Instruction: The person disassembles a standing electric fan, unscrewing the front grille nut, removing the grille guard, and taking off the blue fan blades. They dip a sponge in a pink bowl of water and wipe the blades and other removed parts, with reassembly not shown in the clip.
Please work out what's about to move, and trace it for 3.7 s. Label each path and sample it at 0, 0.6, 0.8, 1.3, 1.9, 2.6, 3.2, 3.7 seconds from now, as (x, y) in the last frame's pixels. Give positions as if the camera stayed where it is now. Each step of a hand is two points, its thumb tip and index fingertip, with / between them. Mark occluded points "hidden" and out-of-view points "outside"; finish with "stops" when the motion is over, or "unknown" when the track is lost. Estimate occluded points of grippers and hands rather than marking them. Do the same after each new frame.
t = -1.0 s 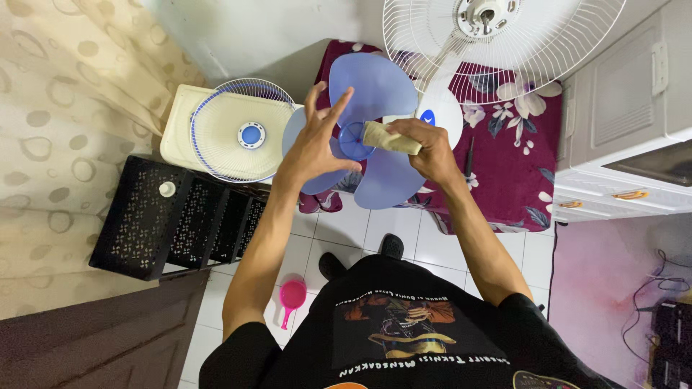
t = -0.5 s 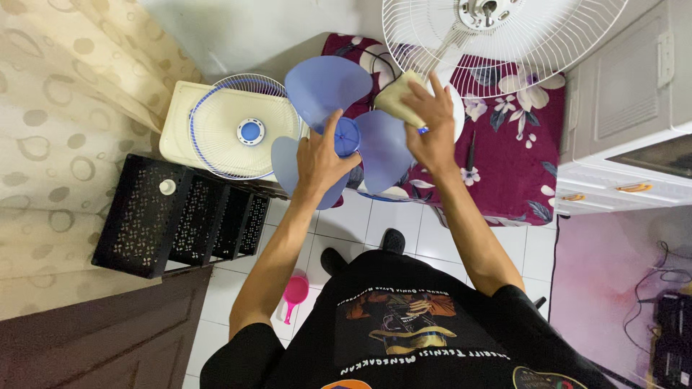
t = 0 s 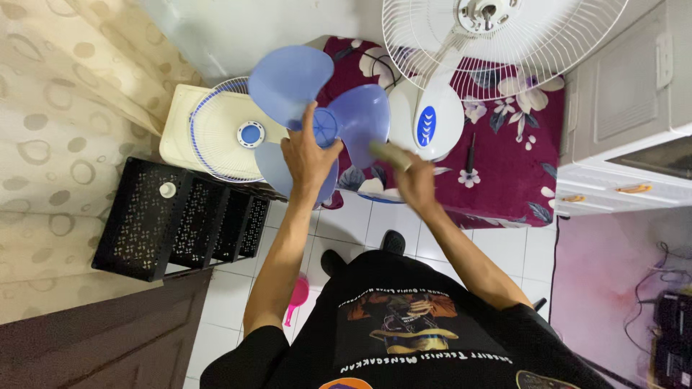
blue three-blade fan propeller: (321, 125) (330, 117) (347, 124) (358, 118) (372, 123) (375, 101) (361, 110) (354, 127)
pale yellow sponge: (389, 155) (412, 145) (435, 119) (441, 97) (383, 110) (361, 148) (419, 87) (420, 117)
left hand: (340, 140)/(315, 102) (351, 130)/(320, 93) (366, 135)/(339, 101) (368, 204)/(351, 140) (326, 143)/(313, 126) (321, 125)/(314, 111) (296, 132)/(288, 119) (292, 148)/(287, 136)
right hand: (397, 159)/(389, 139) (416, 157)/(417, 134) (438, 127)/(438, 111) (428, 106)/(435, 90) (382, 130)/(383, 99) (369, 178)/(350, 147) (420, 105)/(419, 75) (432, 116)/(431, 100)

